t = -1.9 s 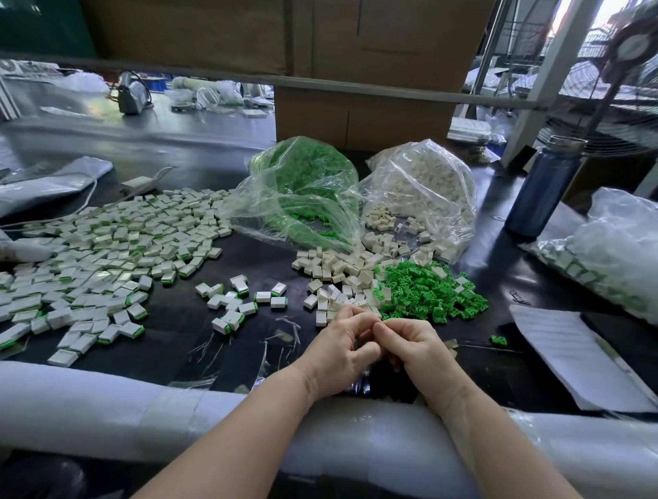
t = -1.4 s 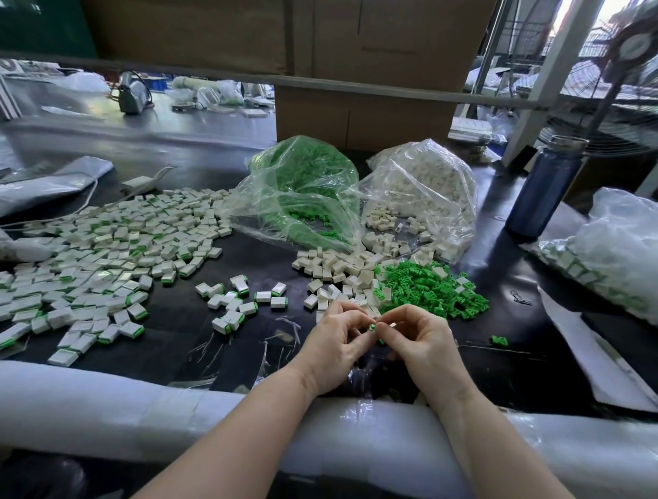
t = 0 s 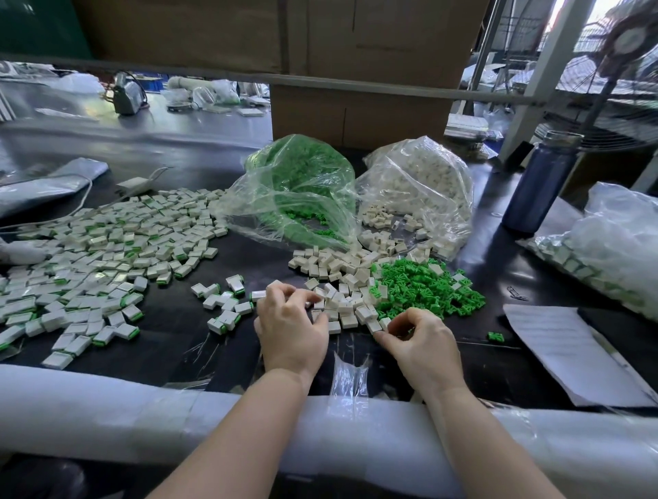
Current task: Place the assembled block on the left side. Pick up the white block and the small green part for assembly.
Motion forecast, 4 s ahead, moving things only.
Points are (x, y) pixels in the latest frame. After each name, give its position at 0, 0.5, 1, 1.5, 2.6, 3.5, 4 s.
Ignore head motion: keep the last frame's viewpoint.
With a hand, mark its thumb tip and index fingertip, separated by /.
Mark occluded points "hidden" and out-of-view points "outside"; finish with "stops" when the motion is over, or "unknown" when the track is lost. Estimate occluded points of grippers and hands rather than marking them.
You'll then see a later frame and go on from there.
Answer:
white plastic block: (349, 321) (351, 321) (361, 324) (362, 328) (367, 347) (368, 327) (369, 338)
small green part: (381, 335) (379, 328) (376, 320) (368, 324) hidden (374, 326) hidden
left hand: (325, 306)/(316, 293) (355, 314)/(345, 311) (362, 327)/(371, 316) (362, 327)/(370, 323) (368, 340)/(377, 338) (369, 325)/(371, 328) (369, 334)/(374, 342)
right hand: (374, 328)/(388, 330) (387, 320)/(386, 316) (381, 318)/(372, 312) (370, 326)/(363, 321) (369, 348)/(372, 340) (372, 322)/(371, 326) (368, 331)/(371, 342)

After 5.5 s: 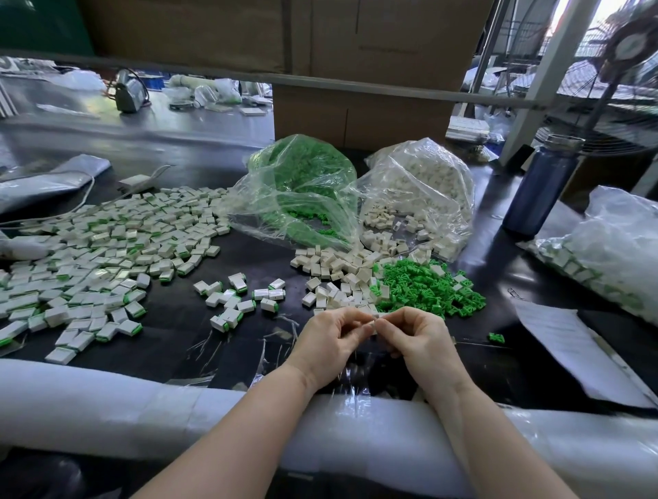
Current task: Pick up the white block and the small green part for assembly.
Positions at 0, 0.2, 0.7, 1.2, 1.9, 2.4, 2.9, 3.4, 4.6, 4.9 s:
left hand: (374, 325)/(380, 322) (375, 330)/(382, 322) (377, 331)/(381, 325) (377, 340)/(386, 331) (371, 343)/(385, 335) (373, 343)/(383, 335) (373, 344)/(385, 338) (377, 347)/(384, 340) stops
right hand: (370, 322)/(372, 327) (367, 327)/(372, 330) (365, 321)/(352, 319) (368, 331)/(355, 330) (367, 333)/(360, 336) (367, 334)/(362, 341) stops

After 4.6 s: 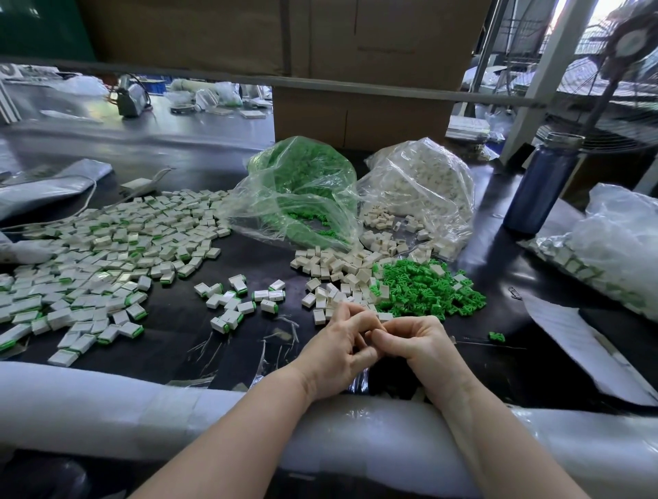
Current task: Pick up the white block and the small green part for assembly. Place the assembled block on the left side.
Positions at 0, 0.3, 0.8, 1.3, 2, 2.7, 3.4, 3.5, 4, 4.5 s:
white plastic block: hidden hidden hidden hidden (368, 326) (352, 311) (254, 301) stops
small green part: hidden hidden hidden hidden (371, 326) (355, 309) (302, 308) (295, 307) (259, 306) (259, 306)
white plastic block: hidden hidden hidden hidden hidden hidden (354, 322) (354, 322) (358, 327) (359, 334)
left hand: (375, 348)/(384, 341) (375, 349)/(384, 340) (375, 347)/(384, 340) (376, 348)/(386, 341) (372, 329)/(378, 325) (354, 311)/(358, 296) (309, 306)/(290, 285) (313, 306)/(296, 279) (357, 317)/(357, 309) (363, 328)/(365, 317)
right hand: (367, 338)/(363, 342) (367, 339)/(363, 343) (366, 335)/(361, 342) (367, 337)/(365, 344) (369, 327)/(374, 330) (382, 314)/(387, 322) (412, 321)/(410, 315) (408, 322)/(410, 315) (399, 327)/(400, 323) (389, 318)/(381, 310)

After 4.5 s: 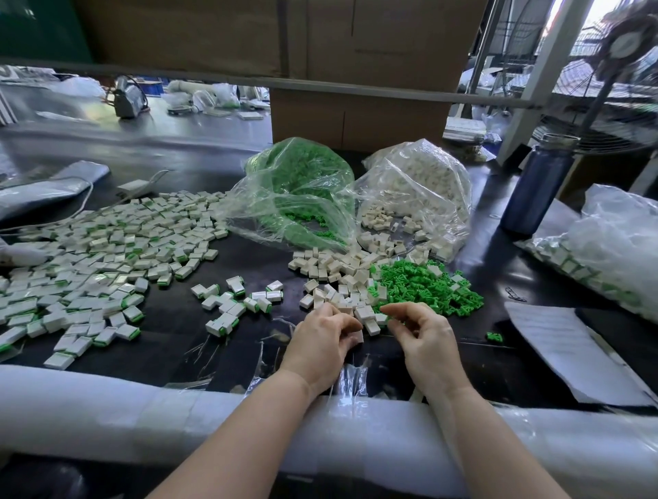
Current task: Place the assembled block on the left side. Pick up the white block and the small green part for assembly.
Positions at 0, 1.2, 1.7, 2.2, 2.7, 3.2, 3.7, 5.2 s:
white plastic block: (357, 335) (362, 329) (365, 336) (365, 348) (364, 331) (366, 331) (366, 337) hidden
left hand: (361, 329)/(363, 318) (365, 328)/(369, 322) (366, 333)/(372, 331) (368, 344)/(372, 342) (371, 339)/(372, 324) (367, 329)/(370, 331) (368, 335)/(371, 336) (373, 341)/(382, 335)
right hand: (387, 319)/(378, 311) (371, 329)/(365, 324) (366, 336)/(371, 329) (366, 350)/(371, 340) (370, 330)/(371, 329) (368, 329)/(370, 332) (368, 332)/(369, 340) (362, 328)/(348, 338)

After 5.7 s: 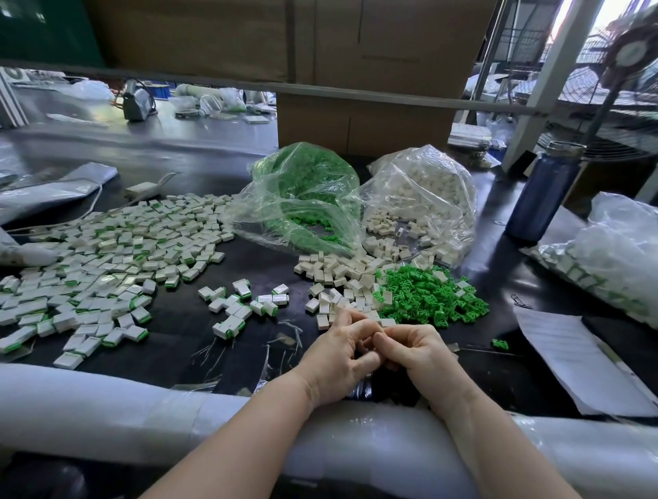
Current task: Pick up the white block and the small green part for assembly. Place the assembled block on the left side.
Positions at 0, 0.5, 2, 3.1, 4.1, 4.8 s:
white plastic block: hidden hidden hidden (371, 334) (286, 301) (287, 307)
left hand: (377, 354)/(386, 345) (378, 355)/(384, 348) (382, 358)/(384, 350) (377, 337)/(377, 332) (313, 313)/(296, 295) (330, 315)/(325, 305)
right hand: (367, 337)/(360, 350) (366, 337)/(359, 349) (368, 341)/(363, 353) (374, 332)/(376, 337) (412, 326)/(408, 317) (402, 333)/(403, 330)

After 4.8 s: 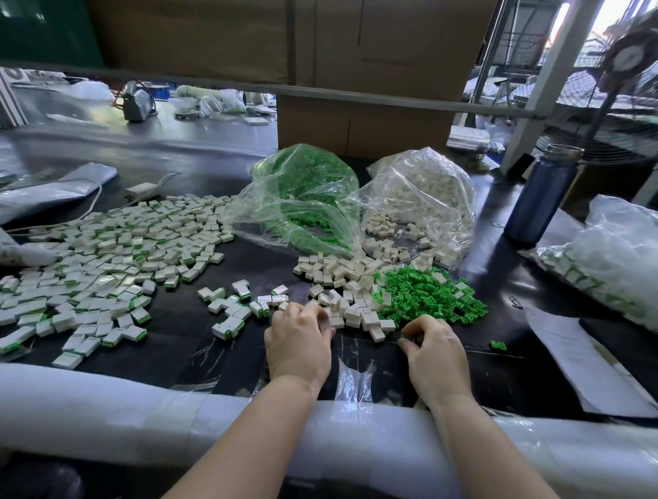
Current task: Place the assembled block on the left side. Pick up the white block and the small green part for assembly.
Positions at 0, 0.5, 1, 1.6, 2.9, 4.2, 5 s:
white block with green insert: (325, 323) (333, 321) (266, 299) (271, 321) stops
white plastic block: (336, 321) (336, 321) (336, 321) (339, 329) (364, 329) (372, 329) (372, 332)
left hand: (329, 316)/(324, 306) (333, 318)/(337, 304) (273, 309)/(272, 294) (347, 320)/(347, 315) (368, 332)/(371, 322) (371, 328)/(372, 327) (372, 331)/(374, 331)
right hand: (400, 334)/(402, 331) (397, 330)/(394, 322) (400, 329)/(395, 325) (391, 328)/(388, 320) (378, 333)/(381, 328) (383, 328)/(383, 320) (376, 333)/(382, 333)

